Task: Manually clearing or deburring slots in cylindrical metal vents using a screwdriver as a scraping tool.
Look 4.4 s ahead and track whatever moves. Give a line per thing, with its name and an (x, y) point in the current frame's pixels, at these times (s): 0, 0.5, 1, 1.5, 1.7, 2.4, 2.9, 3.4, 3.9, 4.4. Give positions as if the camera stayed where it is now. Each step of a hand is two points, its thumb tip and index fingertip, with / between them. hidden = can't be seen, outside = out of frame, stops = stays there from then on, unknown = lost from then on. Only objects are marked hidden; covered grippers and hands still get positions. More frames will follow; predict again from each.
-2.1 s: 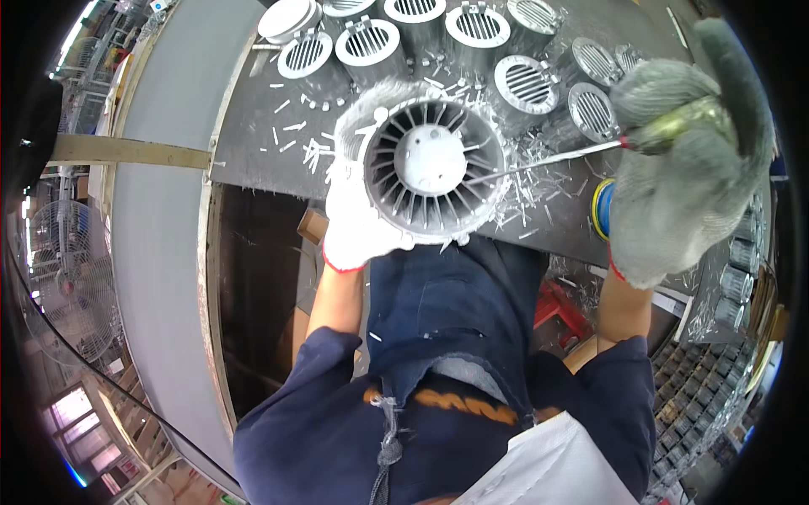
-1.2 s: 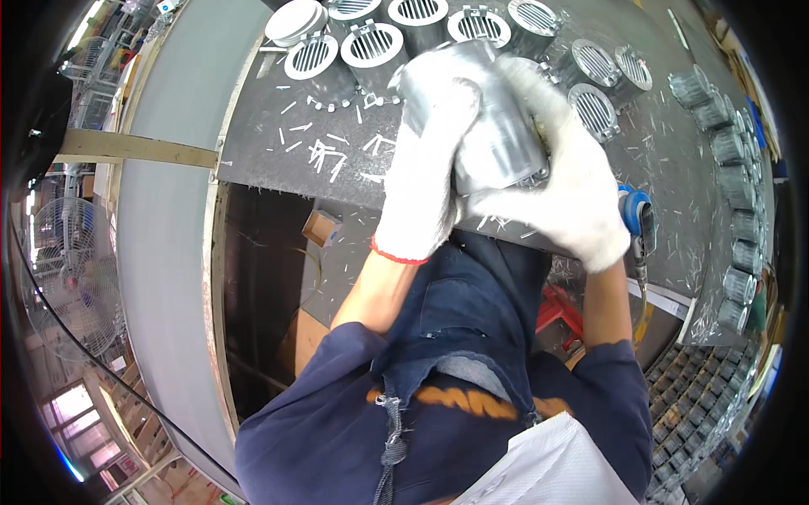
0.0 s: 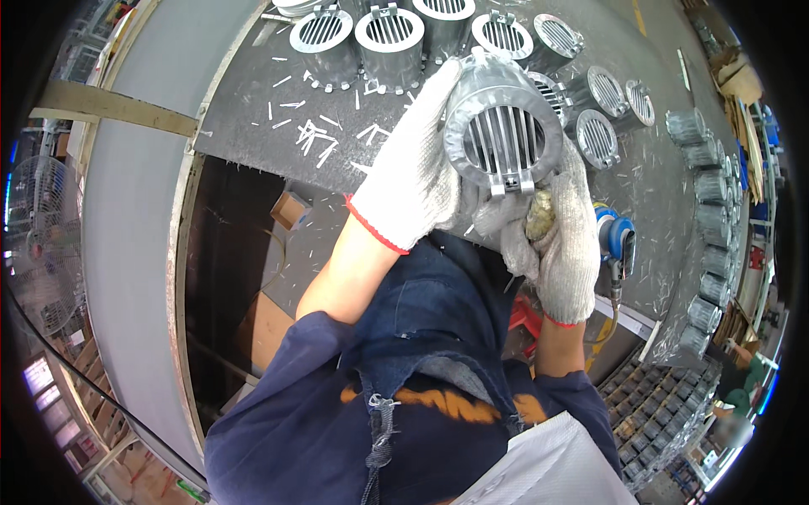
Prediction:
cylindrical slotted metal vent: (501, 126) (497, 101) outside outside outside outside outside outside outside hidden
cylindrical slotted metal vent: hidden hidden hidden hidden hidden (700, 312) (707, 315) (696, 317) (690, 314) (697, 268)
left hand: (439, 86)/(487, 52) (454, 78)/(471, 68) (464, 96)/(470, 75) (382, 190)/(396, 171) (384, 174)/(407, 178) (393, 159)/(398, 163) (391, 157)/(387, 148) (336, 165)/(345, 157) (361, 162)/(367, 153) (486, 147)/(486, 130)
right hand: (558, 181)/(544, 138) (506, 174)/(539, 130) (546, 8)/outside outside (590, 24)/(608, 18) (691, 308)/(707, 320) (698, 302)/(710, 320) (706, 314)/(690, 328) (682, 307)/(674, 335) (694, 295)/(677, 274)

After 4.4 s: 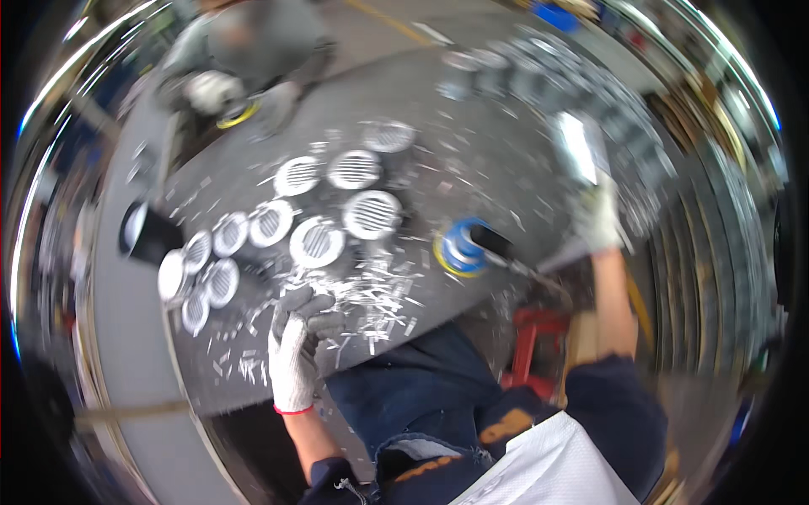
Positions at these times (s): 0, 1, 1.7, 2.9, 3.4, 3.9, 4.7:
cylindrical slotted metal vent: (578, 148) (293, 314) (301, 316) (311, 324) stops
screwdriver with yellowish handle: hidden (387, 295) (357, 302) (361, 287) (357, 293) (364, 296) (348, 334)
left hand: (296, 319)/(306, 296) (256, 353)/(277, 309) (270, 346)/(301, 294) (271, 341)/(294, 310) (277, 338)/(290, 312) (274, 339)/(288, 314) (271, 338)/(290, 307)
right hand: (598, 166)/(573, 172) (377, 304)/(365, 286) (344, 294)/(357, 208) (364, 266)/(374, 203) (370, 289)/(376, 218) (359, 288)/(380, 215) (358, 341)/(328, 308)

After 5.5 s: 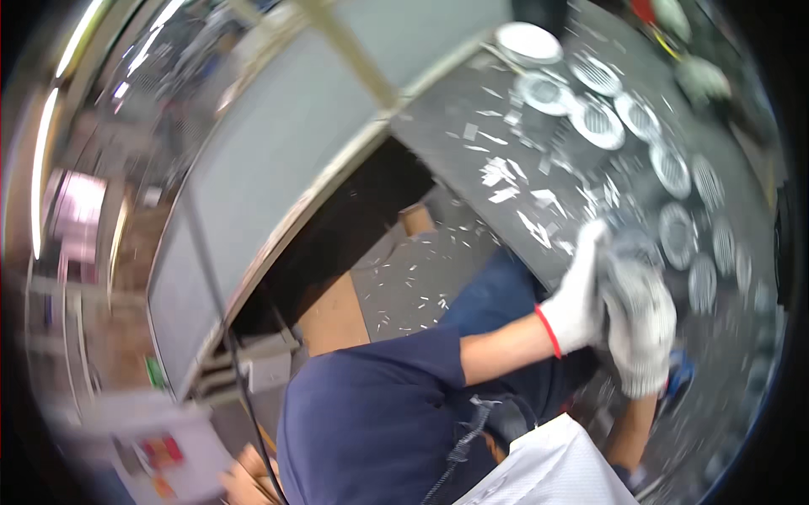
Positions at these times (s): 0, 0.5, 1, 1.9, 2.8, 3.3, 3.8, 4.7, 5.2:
cylindrical slotted metal vent: (628, 252) (619, 219) (600, 232) (603, 237) (590, 219) (607, 226) (607, 230) (603, 238) (597, 236)
screwdriver with yellowish handle: hidden hidden (672, 352) (650, 320) (708, 364) (674, 381) (644, 337) (659, 306) (721, 349)
left hand: (595, 224)/(644, 246) (583, 196)/(628, 203) (574, 208)/(605, 212) (564, 214)/(605, 218) (540, 186)/(604, 195) (548, 199)/(644, 231) (550, 216)/(599, 210) (558, 212)/(607, 218) (578, 219)/(606, 216)
right hand: (612, 295)/(613, 270) (654, 317)/(668, 303) (679, 369)/(732, 375) (633, 341)/(680, 313) unknown

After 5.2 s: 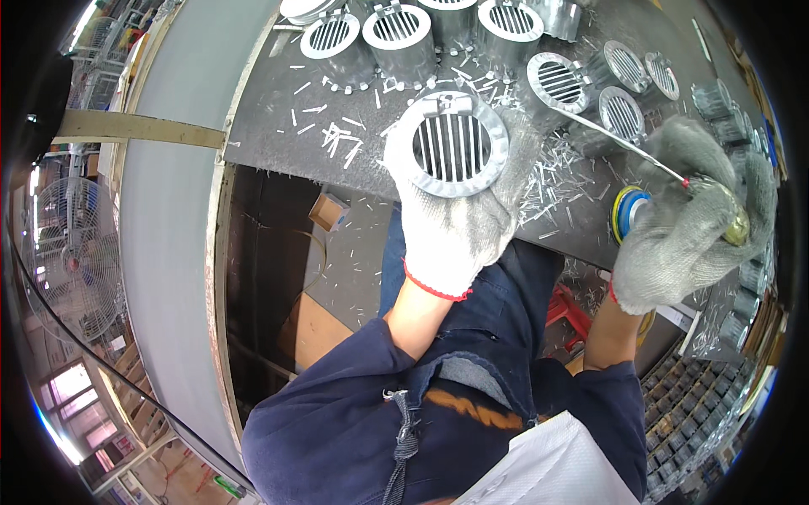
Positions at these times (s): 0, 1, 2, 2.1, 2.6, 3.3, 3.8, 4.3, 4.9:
cylindrical slotted metal vent: (453, 141) (470, 127) (458, 127) (463, 130) (473, 137) (479, 141) (482, 137) (472, 140) (470, 148)
screwdriver with yellowish handle: (685, 183) (576, 198) (662, 209) (664, 210) (597, 132) (656, 177) (586, 206) (572, 194) (632, 187)
left hand: (417, 139)/(452, 113) (383, 145)/(481, 100) (428, 134)/(451, 108) (457, 145)/(435, 114) (483, 181)/(426, 103) (421, 122)/(476, 111) (404, 135)/(465, 103) (421, 138)/(466, 110) (394, 136)/(463, 114)
right hand: (703, 181)/(738, 173) (542, 227)/(570, 155) (705, 204)/(714, 129) (702, 212)/(728, 119) (583, 122)/(617, 40) (674, 177)/(732, 152) (610, 227)/(637, 139) (515, 174)/(517, 129) (660, 198)/(716, 162)

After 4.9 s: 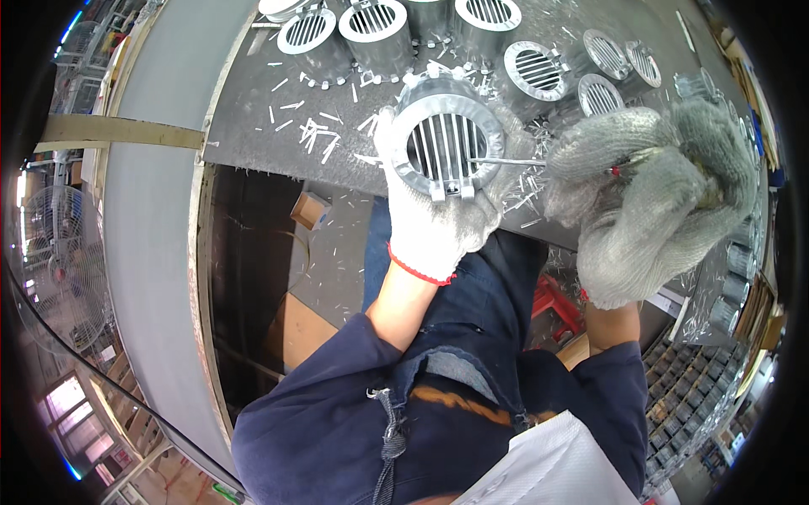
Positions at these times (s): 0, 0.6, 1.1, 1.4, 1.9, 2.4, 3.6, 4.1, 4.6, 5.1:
cylindrical slotted metal vent: (446, 136) (451, 119) (452, 119) (523, 54) (544, 3) (546, 9) stops
cylindrical slotted metal vent: (693, 86) (693, 86) (693, 86) (693, 86) (693, 86) (699, 86) (612, 86) (449, 128) (445, 133) (465, 126)
screwdriver with yellowish handle: (614, 170) (686, 211) (561, 191) hidden hidden hidden (644, 172) (631, 191) (626, 206) (646, 230)
left hand: (370, 128)/(439, 103) (362, 126)/(473, 91) (384, 146)/(444, 105) (478, 149)/(456, 97) (426, 148)/(424, 129) (431, 159)/(433, 144) (500, 48)/(549, 36) (376, 111)/(453, 76) (378, 109)/(458, 89) (387, 110)/(496, 84)
right hand: (643, 180)/(700, 144) (729, 220)/(725, 158) (535, 195)/(598, 116) (538, 95)/(575, 39) outside (681, 90)/(705, 90) (599, 149)/(635, 155) (693, 172)/(667, 144) (668, 169)/(667, 146) (692, 222)/(703, 177)

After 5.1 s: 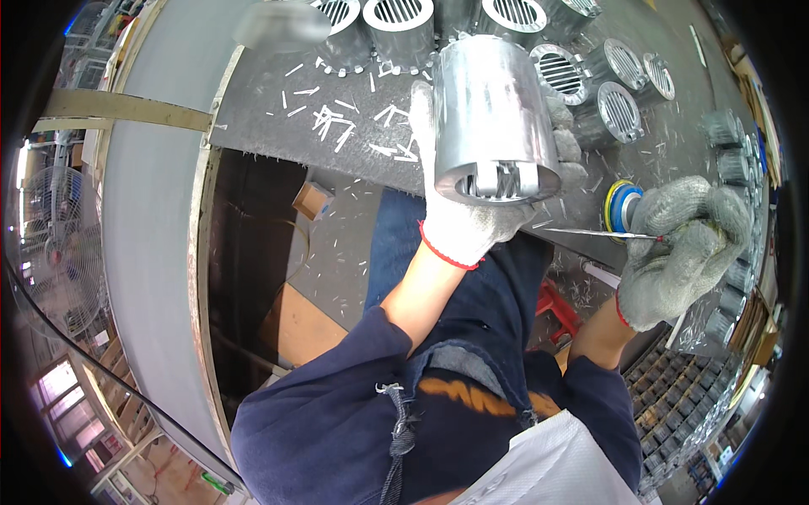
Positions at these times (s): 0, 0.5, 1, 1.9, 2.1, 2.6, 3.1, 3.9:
cylindrical slotted metal vent: (493, 122) (510, 128) (501, 132) (505, 141) (506, 131) (510, 130) (517, 99) (481, 110)
screwdriver with yellowish handle: (660, 237) (642, 227) (650, 229) (664, 231) (677, 233) (586, 211) (565, 198) (647, 186)
left hand: (411, 101)/(524, 84) (419, 93)/(538, 85) (416, 113)/(503, 99) (453, 112)/(503, 110) (447, 104)/(533, 100) (420, 101)/(507, 83) (467, 146)/(467, 70) (408, 89)/(493, 70)
right hand: (703, 233)/(714, 191) (693, 253)/(723, 209) (640, 210)/(713, 185) (659, 202)/(722, 204) (687, 214)/(721, 195) (531, 220)/(561, 159) (531, 190)/(576, 119) (709, 195)/(718, 147)

